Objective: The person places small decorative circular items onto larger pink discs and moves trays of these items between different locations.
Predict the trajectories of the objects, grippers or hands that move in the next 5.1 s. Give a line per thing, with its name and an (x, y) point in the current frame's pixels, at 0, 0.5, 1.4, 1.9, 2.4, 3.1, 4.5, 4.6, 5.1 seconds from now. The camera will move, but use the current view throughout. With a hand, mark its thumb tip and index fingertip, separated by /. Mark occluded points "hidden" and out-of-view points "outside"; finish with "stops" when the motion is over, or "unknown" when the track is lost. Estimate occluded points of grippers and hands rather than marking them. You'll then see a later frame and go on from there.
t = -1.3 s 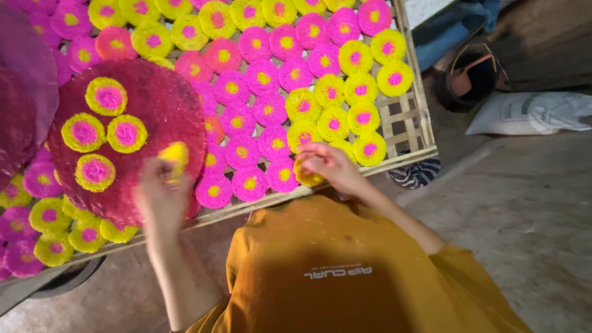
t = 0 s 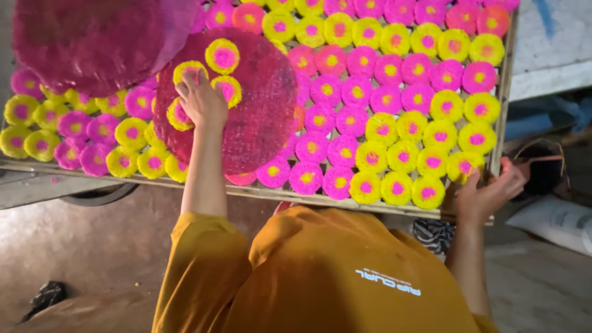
round dark pink mat: (227, 102) (227, 102) (227, 102) (227, 102) (227, 102) (246, 113) outside outside outside
round translucent purple mat: (102, 32) (102, 32) (102, 32) (102, 32) (102, 32) (102, 32) (102, 32) (102, 32) (101, 18)
yellow cracker with pink center: (225, 92) (235, 94) (452, 185) (456, 185) (439, 180) stops
left hand: (217, 86)/(200, 73) (238, 98)/(228, 84) (442, 183)/(449, 165) (451, 178)/(450, 163) (356, 138)/(362, 128) (198, 118)/(190, 113) outside outside outside
right hand: (472, 170)/(500, 161) (391, 158)/(394, 148) (448, 190)/(463, 178) (472, 160)/(485, 148) (467, 157)/(479, 146) (316, 101)/(327, 90) outside outside (90, 61)/(91, 50)

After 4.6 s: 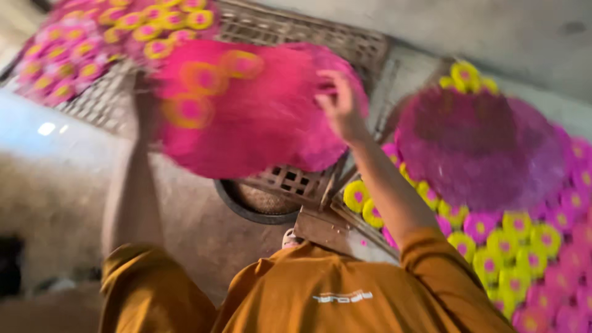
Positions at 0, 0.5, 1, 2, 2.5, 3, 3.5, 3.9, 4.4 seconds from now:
bamboo tray of colorful crackers: (527, 222) (527, 222) (527, 222) (527, 222) (527, 222) (527, 222) (527, 222) outside outside
round dark pink mat: (236, 109) (132, 109) stops
round translucent purple mat: (481, 148) (474, 134) (466, 136) (474, 142) (379, 73) (295, 103) (282, 129) stops
left hand: (176, 133)/(173, 128) (219, 155)/(214, 148) (248, 170)/(244, 164) (310, 160)/(309, 151) (321, 125)/(312, 105) (268, 122)/(247, 103) (402, 266)/(415, 256) outside outside
right hand: (326, 99)/(327, 83) (406, 141)/(417, 136) (496, 171)/(509, 177) (526, 177)/(534, 177) (349, 121)/(347, 121) (373, 240)/(374, 235) outside outside outside

